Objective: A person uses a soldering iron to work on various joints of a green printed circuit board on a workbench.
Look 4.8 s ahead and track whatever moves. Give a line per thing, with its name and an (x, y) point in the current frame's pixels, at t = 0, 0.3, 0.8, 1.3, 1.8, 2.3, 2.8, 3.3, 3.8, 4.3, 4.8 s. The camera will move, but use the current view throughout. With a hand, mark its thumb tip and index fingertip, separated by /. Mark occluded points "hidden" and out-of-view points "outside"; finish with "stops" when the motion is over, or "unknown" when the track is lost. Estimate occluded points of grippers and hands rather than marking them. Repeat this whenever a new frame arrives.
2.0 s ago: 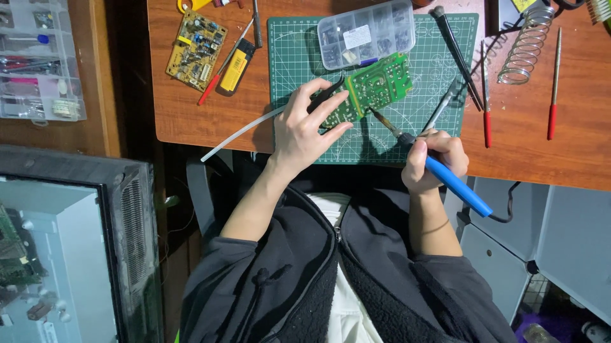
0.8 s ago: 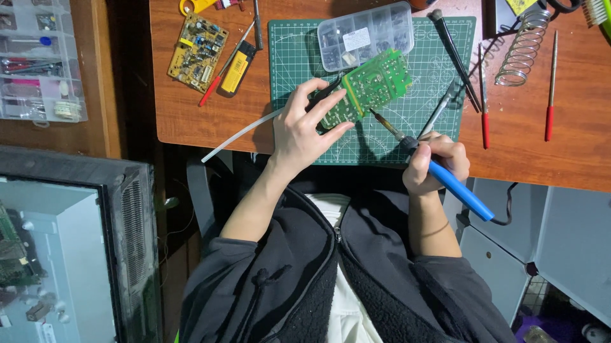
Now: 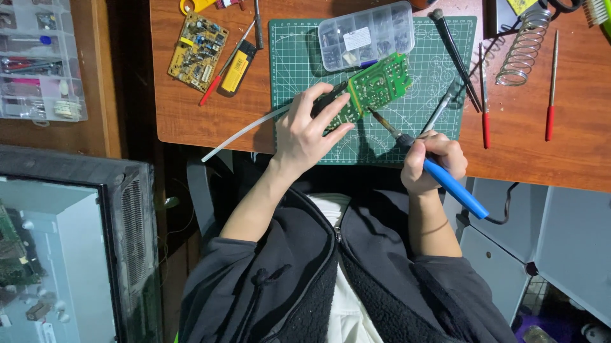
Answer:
left hand: (351, 121)/(346, 98) (351, 120)/(348, 99) (351, 122)/(349, 99) (352, 123)/(346, 99) (352, 121)/(347, 98) (352, 122)/(347, 98) (351, 122)/(346, 98) (350, 122)/(346, 97) (352, 125)/(348, 91) (352, 123)/(345, 89) (354, 124)/(341, 86)
right hand: (420, 139)/(421, 148) (418, 138)/(419, 149) (418, 139)/(419, 150) (427, 133)/(427, 144) (428, 134)/(426, 144) (429, 132)/(426, 143) (430, 134)/(427, 144) (433, 137)/(431, 145) (415, 138)/(417, 147) stops

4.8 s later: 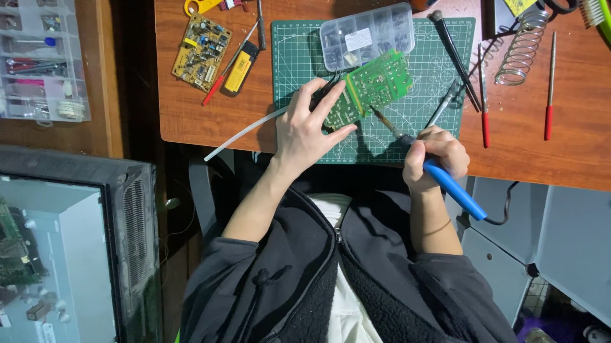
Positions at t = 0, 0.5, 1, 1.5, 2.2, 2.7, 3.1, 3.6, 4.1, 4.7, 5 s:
right hand: (417, 139)/(419, 149) (420, 141)/(421, 151) (422, 140)/(422, 150) (423, 136)/(424, 147) (425, 136)/(425, 147) (429, 136)/(428, 148) (427, 135)/(426, 147) (425, 133)/(425, 146) (418, 131)/(421, 144) (423, 133)/(424, 149) (424, 134)/(424, 149)

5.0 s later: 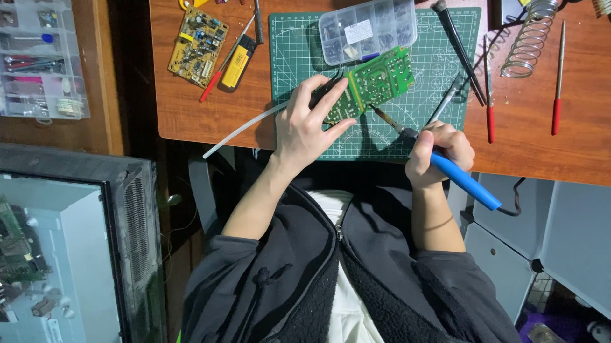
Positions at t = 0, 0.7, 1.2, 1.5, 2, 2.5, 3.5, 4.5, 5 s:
right hand: (427, 130)/(426, 145) (420, 133)/(421, 146) (419, 133)/(419, 144) (421, 131)/(421, 143) (420, 129)/(421, 143) (416, 133)/(416, 144) (422, 126)/(426, 134) (426, 127)/(436, 129) (425, 130)/(425, 139)

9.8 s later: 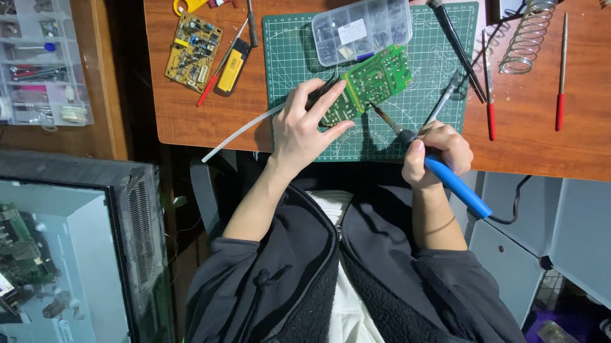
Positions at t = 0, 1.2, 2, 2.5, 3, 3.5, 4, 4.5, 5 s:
blue-handled soldering iron: (433, 165) (437, 155) (443, 156) (439, 162) (433, 163) stops
right hand: (417, 138)/(421, 142) (423, 124)/(428, 139) (432, 125)/(431, 141) (430, 132)/(430, 147) (419, 134)/(421, 147) (424, 136)/(425, 147) stops

